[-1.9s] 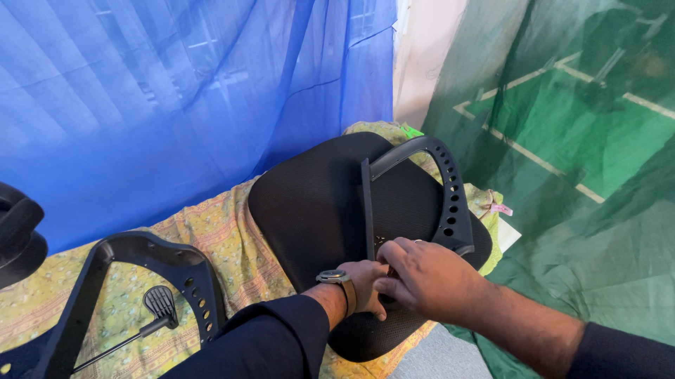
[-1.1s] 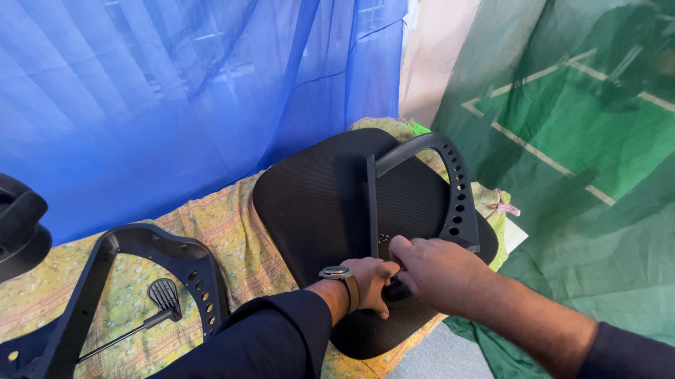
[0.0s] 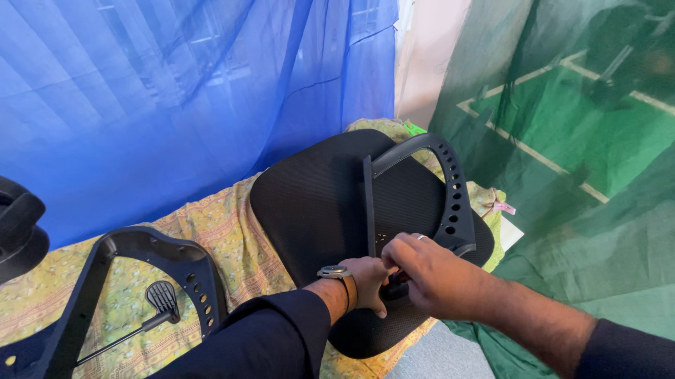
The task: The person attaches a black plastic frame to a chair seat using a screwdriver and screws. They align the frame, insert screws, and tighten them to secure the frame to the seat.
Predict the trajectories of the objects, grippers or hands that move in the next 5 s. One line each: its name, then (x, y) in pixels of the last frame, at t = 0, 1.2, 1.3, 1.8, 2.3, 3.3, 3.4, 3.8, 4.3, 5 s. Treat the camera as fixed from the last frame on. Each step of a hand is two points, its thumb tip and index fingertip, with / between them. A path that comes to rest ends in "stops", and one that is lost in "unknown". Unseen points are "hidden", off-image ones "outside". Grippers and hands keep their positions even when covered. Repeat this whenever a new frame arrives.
screwdriver with red and black handle: (399, 274) (396, 275) (394, 277) (415, 264) (400, 271) (410, 272) (413, 265) (428, 272) (438, 275) (434, 267)
left hand: (385, 317)/(392, 277) (388, 322)/(395, 281) (389, 325)/(388, 275) (384, 275)/(374, 279) (378, 269)/(372, 282) (377, 275)/(374, 282) (376, 274)/(373, 282) (385, 270)/(375, 287) (385, 271)/(376, 280) (384, 256)/(385, 288)
right hand: (408, 281)/(386, 265) (401, 284)/(398, 259) (406, 287)/(397, 265) (409, 260)/(423, 244) (401, 258)/(423, 256) (407, 267)/(417, 256) (405, 268)/(405, 249) (425, 278)/(438, 266) (438, 281)/(446, 269) (423, 272)/(440, 259)

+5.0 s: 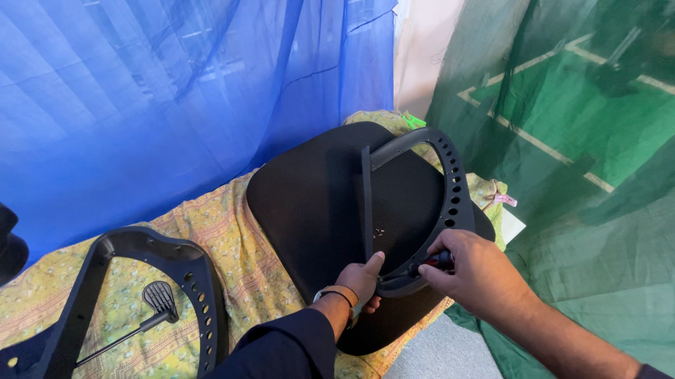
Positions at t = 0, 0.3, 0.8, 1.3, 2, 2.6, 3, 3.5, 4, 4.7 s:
screwdriver with red and black handle: (430, 264) (424, 263) (401, 262) (388, 268) (396, 248) (385, 256) (386, 265) (393, 266) (395, 266) (391, 273)
right hand: (419, 270)/(437, 256) (410, 268)/(425, 256) (389, 265)/(403, 244) (385, 263)/(411, 255) (375, 249)/(400, 242) (374, 268)/(380, 258) (389, 264)/(388, 244) (384, 253)/(404, 236) (394, 274)/(383, 244) (394, 295)/(387, 270)

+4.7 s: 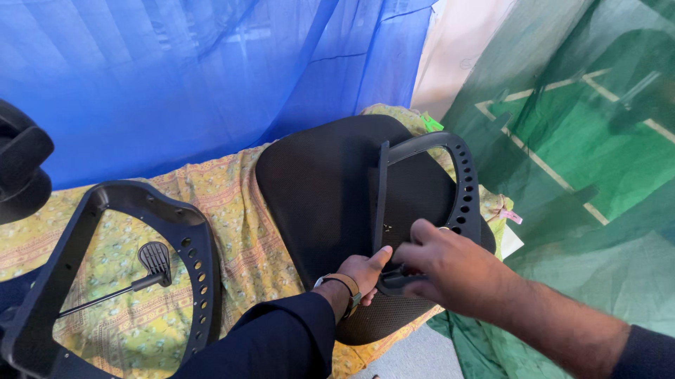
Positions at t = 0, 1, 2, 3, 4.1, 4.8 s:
black plastic armrest frame with holes and silver trim: (467, 197) (466, 192) (470, 194) (464, 174) (332, 214) (326, 215)
screwdriver with red and black handle: (406, 270) (438, 261) (441, 259) (444, 271) (472, 241) (477, 235)
left hand: (390, 246)/(381, 283) (391, 247)/(380, 281) (382, 263)/(381, 280) (371, 237)/(379, 256) (353, 249)/(353, 251) (352, 243)/(333, 226)
right hand: (407, 292)/(402, 266) (431, 254)/(442, 252) (452, 257)/(462, 246) (449, 190)/(424, 210) (397, 264)/(396, 234) (402, 239)/(405, 236)

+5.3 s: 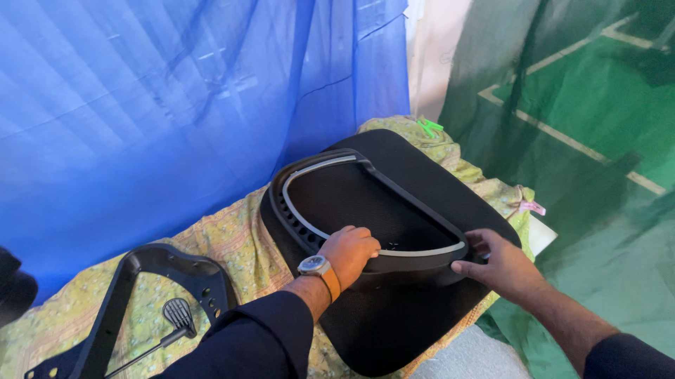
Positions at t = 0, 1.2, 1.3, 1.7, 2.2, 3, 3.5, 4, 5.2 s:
black plastic armrest frame with holes and silver trim: (327, 234) (327, 238) (327, 237) (323, 239) (337, 246) (429, 145) (430, 195) (419, 204) (415, 185)
screwdriver with red and black handle: (481, 251) hidden hidden hidden (528, 271) (483, 298) (460, 319) (475, 326) (401, 263)
left hand: (374, 252)/(376, 253) (376, 246)/(383, 245) (375, 248)/(385, 245) (374, 252)/(382, 247) (330, 239)/(315, 248) (368, 221)/(363, 237) (415, 258)/(433, 281) (378, 282)/(396, 298) (373, 283)/(391, 296)
right hand: (451, 265)/(468, 233) (451, 249)/(455, 243) (451, 248)/(457, 243) (450, 263)/(450, 239) (446, 293)/(441, 251) (451, 239)/(440, 229) (448, 251)/(424, 259) (451, 268)/(441, 258) (398, 229)/(393, 226)

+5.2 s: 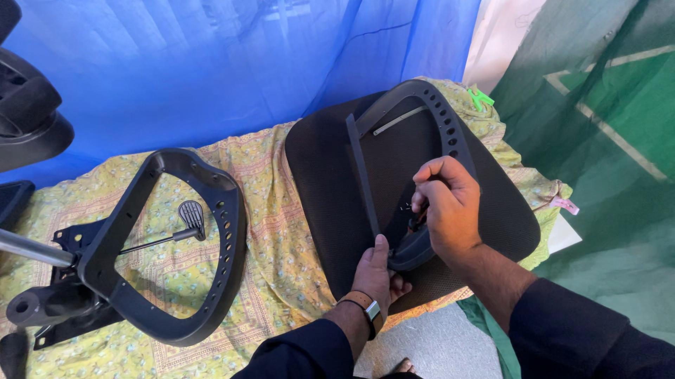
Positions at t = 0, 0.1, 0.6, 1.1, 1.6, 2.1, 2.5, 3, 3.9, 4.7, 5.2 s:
black plastic armrest frame with holes and silver trim: (451, 147) (450, 148) (445, 164) (441, 164) stops
screwdriver with red and black handle: (418, 218) (416, 218) (417, 254) (413, 270) (388, 261) (379, 259) (392, 254) (371, 252) (393, 244) (386, 248) (401, 249)
left hand: (380, 235)/(394, 252) (380, 235)/(393, 253) (380, 238)/(389, 258) (385, 243)/(391, 262) (390, 248)/(396, 262) (389, 251)/(396, 264) (390, 251)/(394, 265) stops
right hand: (424, 184)/(421, 178) (423, 183)/(419, 179) (415, 267)/(431, 262) (418, 272)/(435, 293) (403, 276)/(412, 286) (395, 284)/(396, 281) (393, 256)/(426, 287) (376, 262)/(379, 254) (392, 239)/(406, 235) (393, 267)/(386, 243) (394, 246)/(417, 266)

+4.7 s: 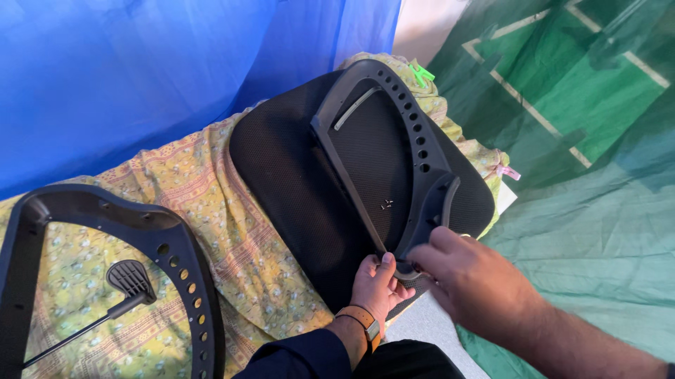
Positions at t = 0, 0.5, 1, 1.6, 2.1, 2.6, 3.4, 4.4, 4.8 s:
screwdriver with red and black handle: (416, 267) (426, 261) (399, 269) (425, 268) (420, 280) (425, 263) stops
left hand: (391, 251)/(392, 267) (392, 254)/(391, 267) (379, 256)/(383, 270) (381, 256)/(378, 271) stops
right hand: (430, 288)/(414, 262) (421, 262)/(445, 275) (388, 273)/(425, 289) (418, 277)/(430, 262) (424, 295)/(423, 272) (430, 267)/(433, 239) (416, 269)/(435, 257) (437, 258)/(442, 230) (429, 260)/(444, 242)

